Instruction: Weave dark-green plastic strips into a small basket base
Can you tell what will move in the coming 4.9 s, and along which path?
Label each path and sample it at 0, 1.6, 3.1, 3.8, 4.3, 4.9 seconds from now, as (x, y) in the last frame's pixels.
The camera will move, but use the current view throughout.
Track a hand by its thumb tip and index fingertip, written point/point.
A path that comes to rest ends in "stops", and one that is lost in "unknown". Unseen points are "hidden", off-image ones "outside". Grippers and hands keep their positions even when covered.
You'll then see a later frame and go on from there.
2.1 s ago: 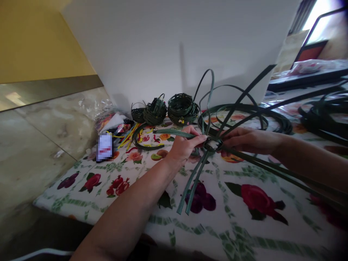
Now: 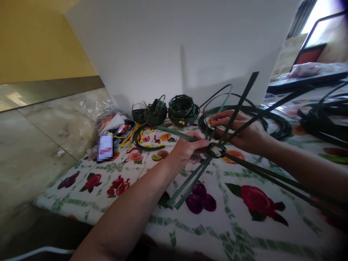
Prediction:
dark-green woven strip basket base: (216, 149) (207, 140) (210, 139) (208, 139) stops
left hand: (214, 141)/(199, 142) (205, 131)/(192, 137) (207, 134)/(195, 136) (206, 133)/(195, 136) (203, 131)/(195, 136) (202, 129)/(196, 135)

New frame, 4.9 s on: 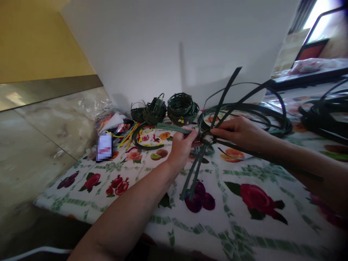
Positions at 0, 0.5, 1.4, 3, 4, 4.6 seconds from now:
dark-green woven strip basket base: (206, 137) (206, 137) (211, 141) (218, 145) (210, 141) (215, 144)
left hand: (201, 127)/(195, 133) (202, 129)/(197, 134) (206, 137)/(199, 134) (215, 140)/(207, 138) (208, 136)/(200, 136) (211, 139)/(204, 138)
right hand: (206, 131)/(223, 141) (208, 131)/(224, 141) (222, 136)/(216, 134) unknown

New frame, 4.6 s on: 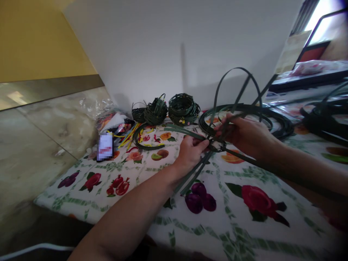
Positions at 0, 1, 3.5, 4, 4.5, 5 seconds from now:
dark-green woven strip basket base: (216, 145) (209, 143) (211, 146) (225, 162) (217, 150) (218, 153)
left hand: (212, 140)/(205, 139) (204, 139)/(199, 138) (205, 141)/(202, 139) (219, 154)/(216, 149) (216, 145)/(207, 142) (217, 146)/(207, 143)
right hand: (222, 113)/(224, 121) (214, 140)/(232, 145) (259, 88)/(263, 101) unknown

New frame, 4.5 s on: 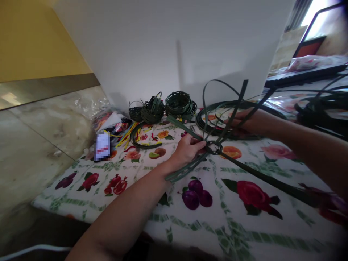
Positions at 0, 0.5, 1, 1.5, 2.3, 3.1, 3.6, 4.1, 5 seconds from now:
dark-green woven strip basket base: (213, 147) (214, 150) (206, 141) (209, 142) (210, 140) (205, 138) (207, 136) (207, 136) (203, 137)
left hand: (212, 142)/(203, 140) (213, 143)/(204, 140) (203, 136)/(195, 135) (205, 137)/(196, 136) (207, 132)/(198, 133) (201, 130)/(192, 133) (203, 127)/(194, 131) (205, 130)/(194, 131) (202, 129)/(191, 132)

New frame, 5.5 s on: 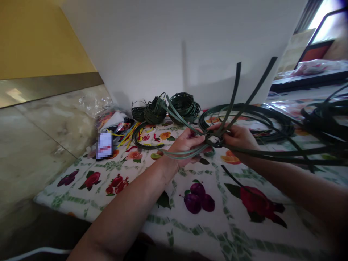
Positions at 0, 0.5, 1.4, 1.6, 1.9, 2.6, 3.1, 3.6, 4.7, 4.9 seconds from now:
dark-green woven strip basket base: (214, 139) (210, 137) (206, 138) (206, 140) (203, 142) (213, 141) (217, 145) (219, 146) (210, 141) (209, 142)
left hand: (210, 136)/(200, 133) (205, 131)/(195, 132) (203, 131)/(193, 133) (203, 133)/(194, 134) (203, 134)/(195, 135) (208, 136)/(199, 134) (210, 138)/(210, 139) (213, 140)/(213, 139) (207, 134)/(204, 135) (204, 135)/(201, 137)
right hand: (211, 134)/(208, 131) (207, 136)/(206, 133) (206, 138)/(205, 134) (206, 137)/(203, 134) (205, 139)/(201, 137) (218, 132)/(211, 132) (218, 132)/(214, 134) (217, 132)/(215, 135) (212, 137)/(205, 134) (212, 140)/(205, 136)

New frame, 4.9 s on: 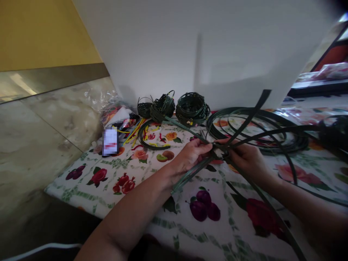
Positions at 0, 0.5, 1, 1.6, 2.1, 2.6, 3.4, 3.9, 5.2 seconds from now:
dark-green woven strip basket base: (219, 152) (217, 153) (219, 155) (219, 153) (216, 153) (215, 152) (211, 150) (219, 150) (225, 158)
left hand: (216, 144)/(211, 145) (212, 146)/(210, 146) (214, 147)/(212, 145) (216, 145)/(209, 145) (212, 146)/(206, 146) (213, 144)/(206, 144) (210, 140)/(197, 145) (220, 146)/(208, 145) (217, 150)/(213, 153)
right hand: (223, 149)/(215, 144) (223, 153)/(212, 148) (226, 154)/(213, 150) (225, 150)/(213, 148) (222, 155)/(212, 159) (222, 156)/(216, 158) (215, 145)/(222, 156) (217, 145)/(233, 159) (227, 152)/(240, 162)

